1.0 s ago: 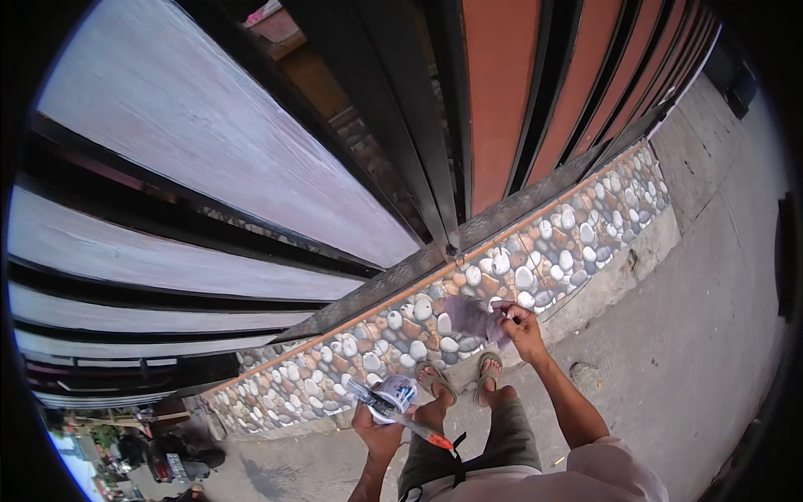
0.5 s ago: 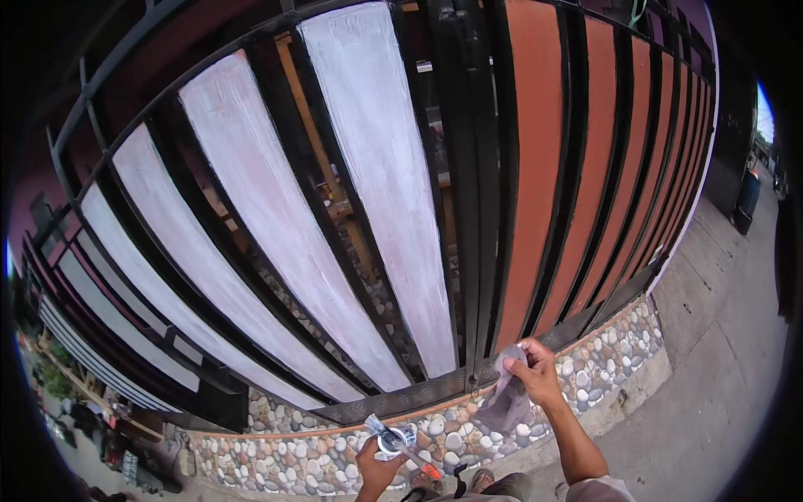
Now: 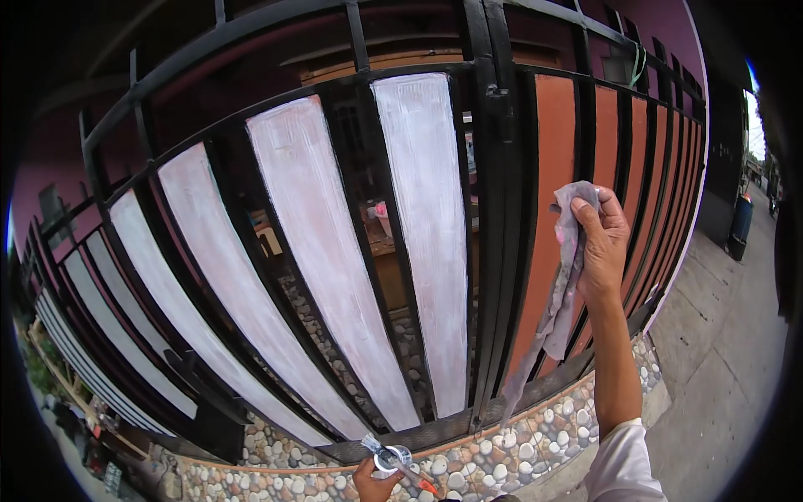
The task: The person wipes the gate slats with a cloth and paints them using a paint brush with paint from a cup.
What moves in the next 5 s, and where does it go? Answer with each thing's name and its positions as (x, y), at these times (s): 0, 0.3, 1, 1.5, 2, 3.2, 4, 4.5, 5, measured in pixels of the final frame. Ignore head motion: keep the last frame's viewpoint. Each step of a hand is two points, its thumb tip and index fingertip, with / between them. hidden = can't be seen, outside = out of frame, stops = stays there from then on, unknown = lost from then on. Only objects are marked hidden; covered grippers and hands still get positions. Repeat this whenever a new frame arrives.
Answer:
gray-purple cloth: (561, 282) (520, 287) (474, 314) (445, 261) (413, 236) (406, 220) (432, 401) (479, 473) (526, 463)
small white paint cup: (393, 461) (382, 456) (365, 448) (355, 434) (336, 422) (342, 418) (344, 430) (349, 445) (418, 459)
paint brush with orange-tipped handle: (401, 466) (391, 462) (371, 456) (362, 443) (342, 429) (348, 427) (346, 442) (349, 457) (424, 470)
left hand: (403, 471)/(385, 454) (394, 467)/(382, 456) (376, 460)/(367, 447) (363, 449)/(349, 431) (344, 436)/(331, 417) (346, 432)/(334, 415) (349, 443)/(341, 428) (357, 458)/(348, 443) (425, 475)/(416, 462)
right hand: (578, 196)/(579, 193) (510, 195)/(520, 193) (464, 233)/(461, 233) (405, 144)/(401, 129) (375, 103)/(375, 91) (367, 90)/(368, 80) (429, 370)/(425, 360) (493, 459)/(497, 456) (543, 449)/(549, 450)

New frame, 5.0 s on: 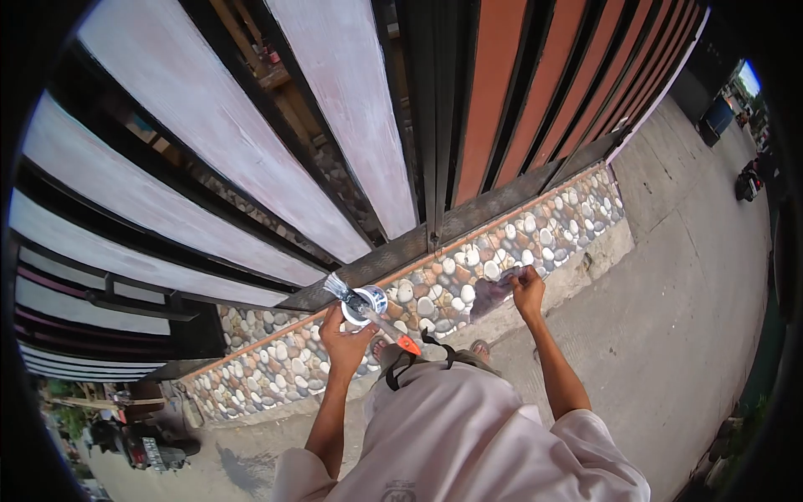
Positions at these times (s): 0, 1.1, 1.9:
gray-purple cloth: (494, 292) (563, 213) (597, 158)
small white paint cup: (364, 304) (493, 209) (507, 159)
paint brush with orange-tipped handle: (374, 316) (502, 218) (580, 124)
left hand: (377, 323)/(361, 307) (499, 230)/(490, 203) (517, 175)/(496, 145)
right hand: (512, 276)/(518, 277) (522, 254)/(506, 229) (580, 132)/(582, 119)

